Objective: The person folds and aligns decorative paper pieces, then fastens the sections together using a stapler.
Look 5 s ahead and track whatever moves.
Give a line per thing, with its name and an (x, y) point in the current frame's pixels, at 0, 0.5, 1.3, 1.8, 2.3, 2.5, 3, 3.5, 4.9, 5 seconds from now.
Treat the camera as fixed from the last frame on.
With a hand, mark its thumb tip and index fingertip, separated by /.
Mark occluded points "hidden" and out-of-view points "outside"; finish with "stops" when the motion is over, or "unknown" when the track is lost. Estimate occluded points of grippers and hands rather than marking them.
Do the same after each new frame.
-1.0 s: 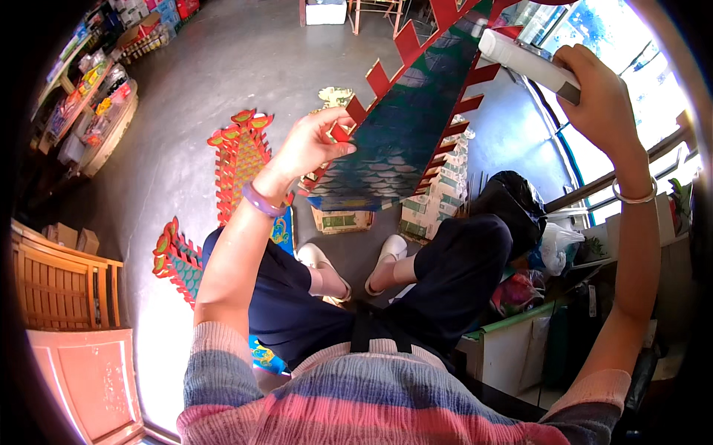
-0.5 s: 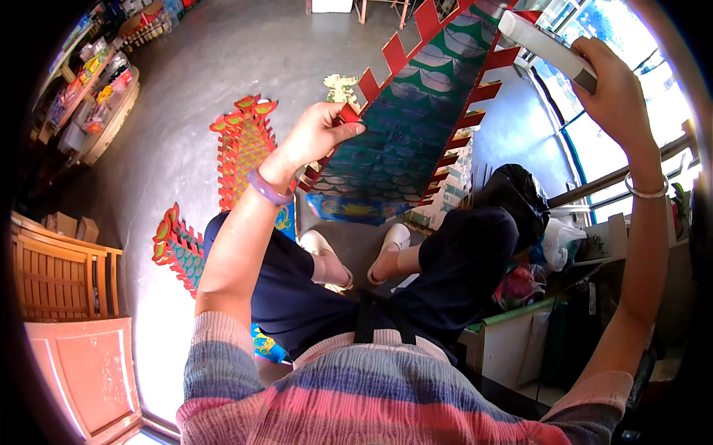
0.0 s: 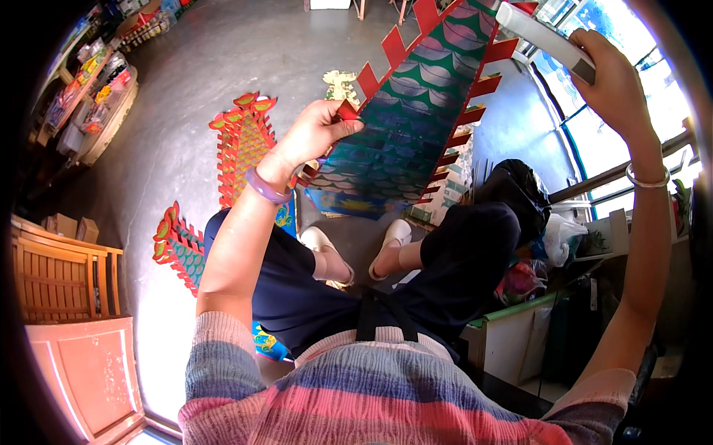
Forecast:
green-scaled paper decoration with blue base and red fringe: (403, 120) (383, 124) (376, 101) (380, 102) (362, 113) (377, 116) (413, 147) (418, 156) (394, 171) (394, 171)
white and grey stapler: (548, 42) (549, 43) (491, 130) (483, 133) (468, 120) (488, 117) (525, 180) (522, 203) (426, 247) (424, 247)
left hand: (360, 129)/(356, 127) (342, 114)/(341, 114) (327, 78)/(328, 79) (333, 82)/(333, 82) (330, 43)/(309, 9) (413, 225)/(418, 206) (392, 192)/(389, 185) (401, 198)/(392, 183) (397, 207)/(388, 197) (396, 205)/(388, 195)
right hand: (578, 67)/(575, 41) (564, 69)/(562, 33) (519, 144)/(508, 110) (514, 150)/(503, 118) (493, 148)/(489, 126) (496, 149)/(499, 133) (519, 204)/(529, 199) (512, 225)/(521, 221) (420, 280)/(427, 267) (417, 279)/(424, 267)

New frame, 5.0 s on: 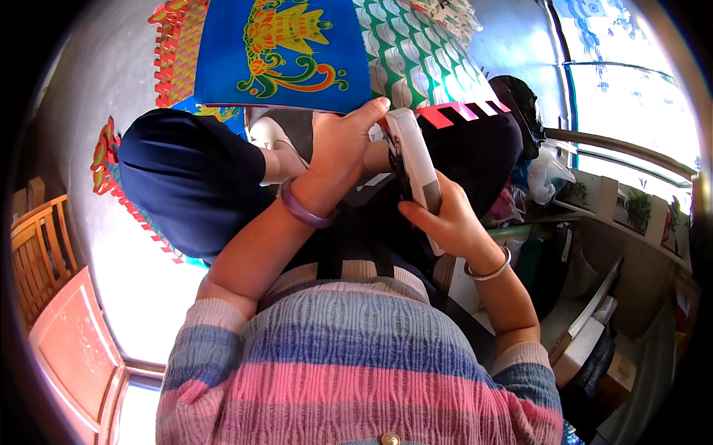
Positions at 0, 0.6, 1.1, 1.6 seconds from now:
green-scaled paper decoration with blue base and red fringe: (388, 53) (360, 42) outside (142, 215)
white and grey stapler: (414, 165) (415, 157) outside (278, 11)
left hand: (384, 102)/(373, 86) (367, 83)/(376, 86) (47, 157)/(57, 116) (219, 235)/(220, 243)
right hand: (402, 208)/(411, 191) (399, 195)/(410, 191) outside (316, 23)/outside

